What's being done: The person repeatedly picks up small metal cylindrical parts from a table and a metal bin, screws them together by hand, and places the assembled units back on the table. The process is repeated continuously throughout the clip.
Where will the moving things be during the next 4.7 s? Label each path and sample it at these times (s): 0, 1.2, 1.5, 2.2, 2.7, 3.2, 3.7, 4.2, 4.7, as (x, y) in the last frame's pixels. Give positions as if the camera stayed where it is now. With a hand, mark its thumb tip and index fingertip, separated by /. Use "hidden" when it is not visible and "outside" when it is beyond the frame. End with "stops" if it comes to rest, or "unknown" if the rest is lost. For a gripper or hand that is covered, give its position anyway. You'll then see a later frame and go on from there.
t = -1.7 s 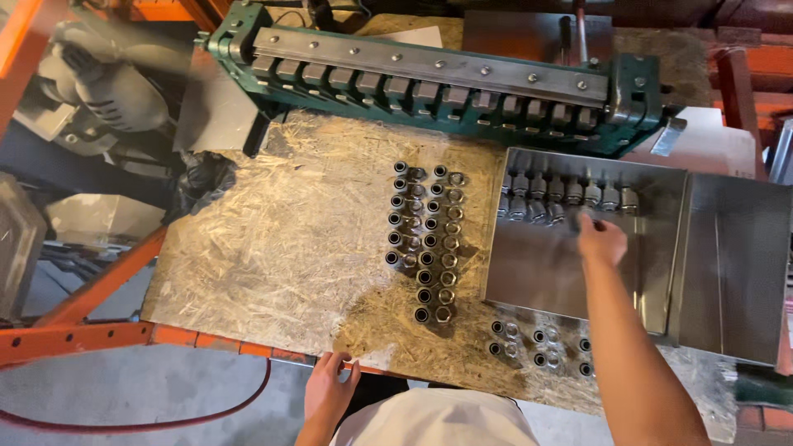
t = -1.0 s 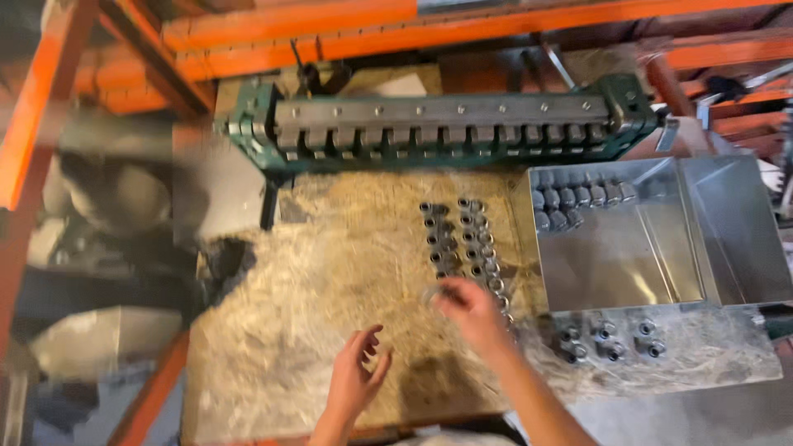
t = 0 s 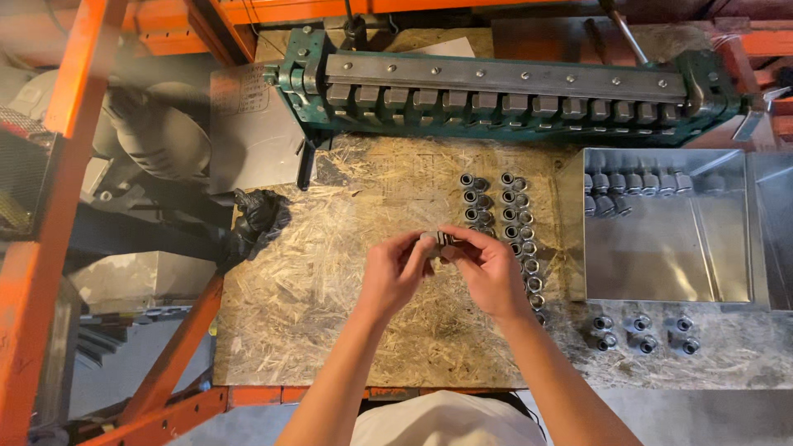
gray domed cap nut: (429, 243) (423, 252) (420, 252) (390, 222) (394, 183) (391, 178) stops
gray threaded fitting body: (440, 239) (440, 251) (437, 252) (436, 271) (439, 279) (420, 258) (412, 251) stops
thin metal locknut: (447, 239) (446, 251) (444, 253) (449, 270) (453, 280) (432, 257) (425, 252) stops
left hand: (432, 240)/(436, 235) (406, 231)/(419, 224) (431, 260)/(432, 243) (397, 234)/(390, 216) (396, 194)/(394, 172) (427, 269)/(428, 242) (416, 260)/(413, 241) stops
right hand: (444, 250)/(443, 228) (448, 249)/(446, 235) (444, 255)/(442, 239) (450, 276)/(448, 259) (453, 285)/(452, 268) (432, 260)/(433, 250) (426, 265)/(422, 240) (427, 246)/(423, 246) (431, 255)/(425, 245)

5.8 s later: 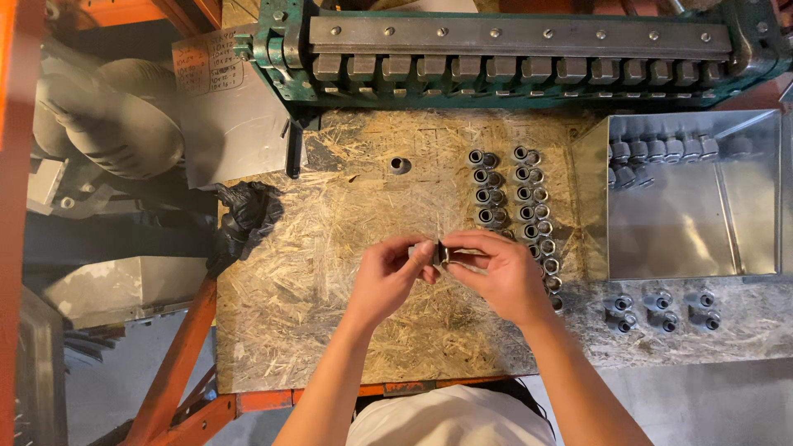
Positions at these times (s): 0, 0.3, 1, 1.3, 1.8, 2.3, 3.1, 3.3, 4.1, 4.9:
gray threaded fitting body: (432, 253) (434, 251) (406, 167) (407, 159) (410, 158) stops
thin metal locknut: (444, 253) (450, 251) (460, 267) (466, 280) (458, 278) (452, 279) (432, 158) (432, 158) (426, 162) (426, 162)
left hand: (435, 244)/(439, 245) (441, 262)/(437, 234) (414, 178)/(409, 157) (411, 173)/(412, 154) (415, 170)/(413, 149) (420, 173)/(409, 137) (382, 350)/(384, 333) (375, 349)/(378, 331) (387, 343)/(389, 328) (424, 359)/(429, 345)
right hand: (448, 272)/(443, 243) (449, 260)/(442, 236) (454, 283)/(454, 258) (459, 294)/(458, 270) (451, 291)/(451, 268) (444, 292)/(445, 269) (438, 168)/(432, 138) (435, 167)/(429, 136) (521, 181)/(521, 177) (653, 178)/(644, 191)

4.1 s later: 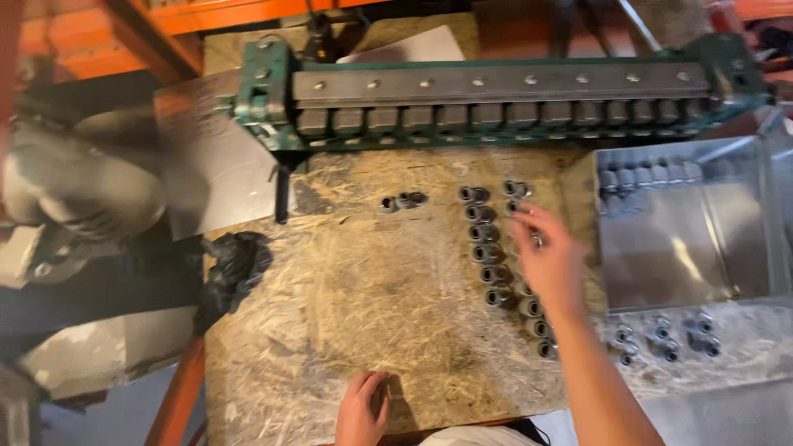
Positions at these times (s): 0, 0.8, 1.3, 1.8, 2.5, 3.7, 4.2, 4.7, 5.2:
gray domed cap nut: hidden (644, 211) (475, 332) (415, 357) (393, 371) (401, 357) (381, 262) (385, 227) (387, 247)
gray threaded fitting body: hidden hidden (480, 325) (434, 333) (422, 342) (425, 340) (441, 328) (466, 336) (447, 326)
thin metal locknut: hidden hidden hidden (438, 343) (421, 358) (434, 349) (455, 334) (484, 340) (462, 329)
left hand: (386, 392)/(388, 374) (426, 405)/(430, 390) (464, 345)/(470, 318) (417, 363)/(414, 333) (395, 389)/(397, 338) (405, 338)/(417, 350) (388, 274)/(379, 250) (391, 230)/(376, 218) (452, 358)/(449, 314)
right hand: (515, 224)/(513, 219) (641, 204)/(634, 217) (476, 334)/(469, 310) (430, 351)/(430, 320) (414, 360)/(416, 331) (423, 360)/(428, 327) (447, 351)/(452, 318) (474, 354)/(475, 320) (456, 341)/(461, 312)

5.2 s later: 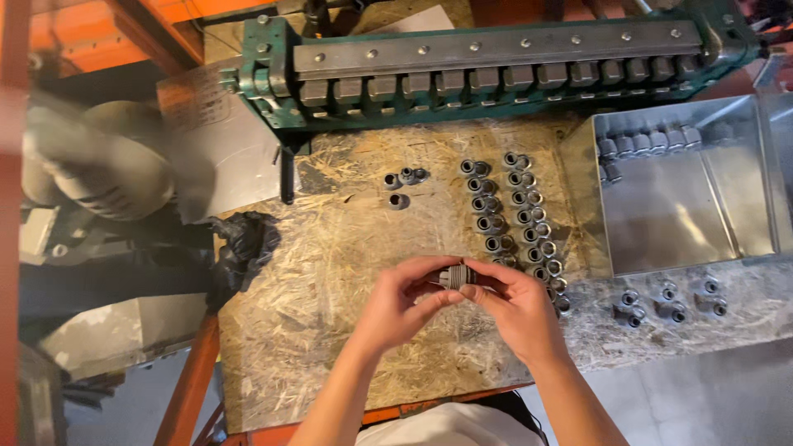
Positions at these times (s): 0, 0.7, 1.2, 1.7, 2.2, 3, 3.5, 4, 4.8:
gray threaded fitting body: (455, 276) (419, 282) (415, 283) (417, 285) (423, 287) (408, 195) (407, 192) (414, 193) (414, 193)
thin metal locknut: (470, 275) (437, 281) (432, 281) (437, 284) (439, 286) (468, 290) (481, 287) (461, 284) (429, 190)
left hand: (461, 299)/(456, 259) (425, 292)/(419, 264) (429, 293)/(418, 266) (427, 297)/(418, 270) (432, 301)/(428, 272) (414, 203)/(410, 189) (410, 203)/(402, 185) (409, 205)/(395, 184) (359, 359)/(362, 343)
right hand: (464, 288)/(468, 262) (448, 294)/(441, 263) (480, 266)/(462, 245) (436, 298)/(431, 270) (446, 282)/(435, 271) (466, 302)/(464, 278) (478, 304)/(476, 276) (458, 297)/(455, 270) (431, 196)/(429, 176)

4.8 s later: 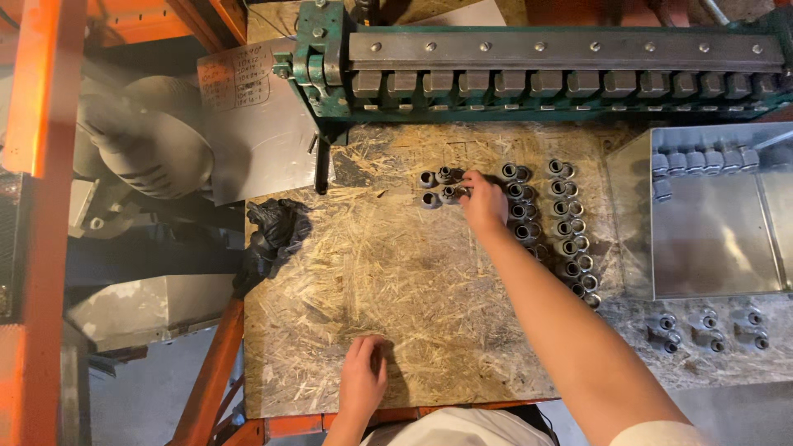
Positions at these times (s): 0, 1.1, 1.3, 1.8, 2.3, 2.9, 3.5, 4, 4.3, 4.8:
gray domed cap nut: (663, 188) (649, 190) (681, 190) (489, 290) (462, 294) (465, 294) (480, 293) (484, 292) (484, 291) (477, 294)
gray threaded fitting body: (664, 197) (658, 199) (687, 199) (499, 286) (473, 291) (480, 293) (496, 290) (498, 290) (499, 289) (494, 292)
thin metal locknut: hidden hidden hidden hidden hidden (490, 297) (507, 294) stops
left hand: (380, 358)/(384, 342) (379, 353)/(382, 346) (378, 351)/(380, 343) (497, 302)/(505, 276) (474, 316)/(467, 286) (476, 314)/(466, 282) (481, 310)/(475, 286) (489, 317)/(494, 270) (490, 322)/(494, 255) (470, 279)/(472, 259)
right hand: (465, 199)/(465, 177) (647, 189)/(653, 196) (677, 188)/(677, 205) (492, 296)/(495, 272) (475, 298)/(472, 281) (477, 306)/(477, 279) (496, 299)/(495, 277) stops

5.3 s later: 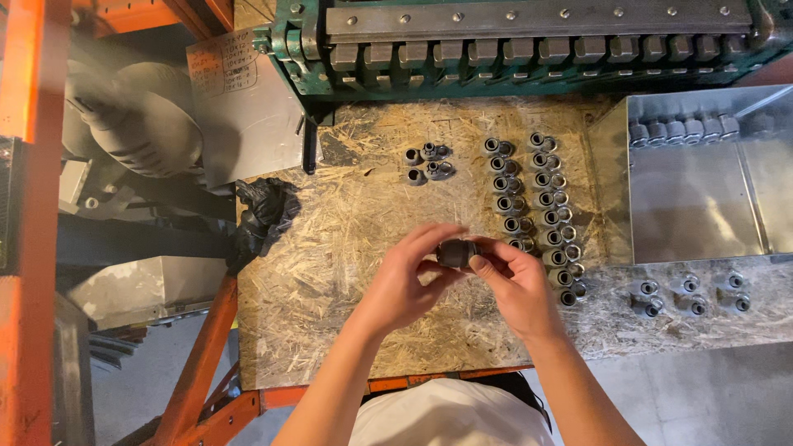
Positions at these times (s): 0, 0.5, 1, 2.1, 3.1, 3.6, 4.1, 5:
gray domed cap nut: (451, 254) (401, 223) (411, 198) (423, 199) stops
gray threaded fitting body: (468, 253) (483, 246) (500, 260) (465, 259) (465, 263) (461, 266) (460, 265) (453, 261)
thin metal locknut: (477, 251) (498, 245) (518, 262) (482, 258) (484, 264) (480, 267) (477, 267) (472, 263)
left hand: (455, 274)/(467, 225) (425, 228)/(413, 213) (420, 205)/(408, 186) (474, 273)/(469, 243) (476, 277)/(472, 250) (474, 281)/(471, 252) (467, 280)/(462, 250) (463, 250)/(464, 248)
right hand: (472, 253)/(469, 238) (492, 252)/(492, 234) (513, 269)/(512, 251) (480, 272)/(478, 251) (503, 247)/(486, 238) (484, 277)/(477, 251) (475, 281)/(472, 253) (473, 272)/(466, 243)

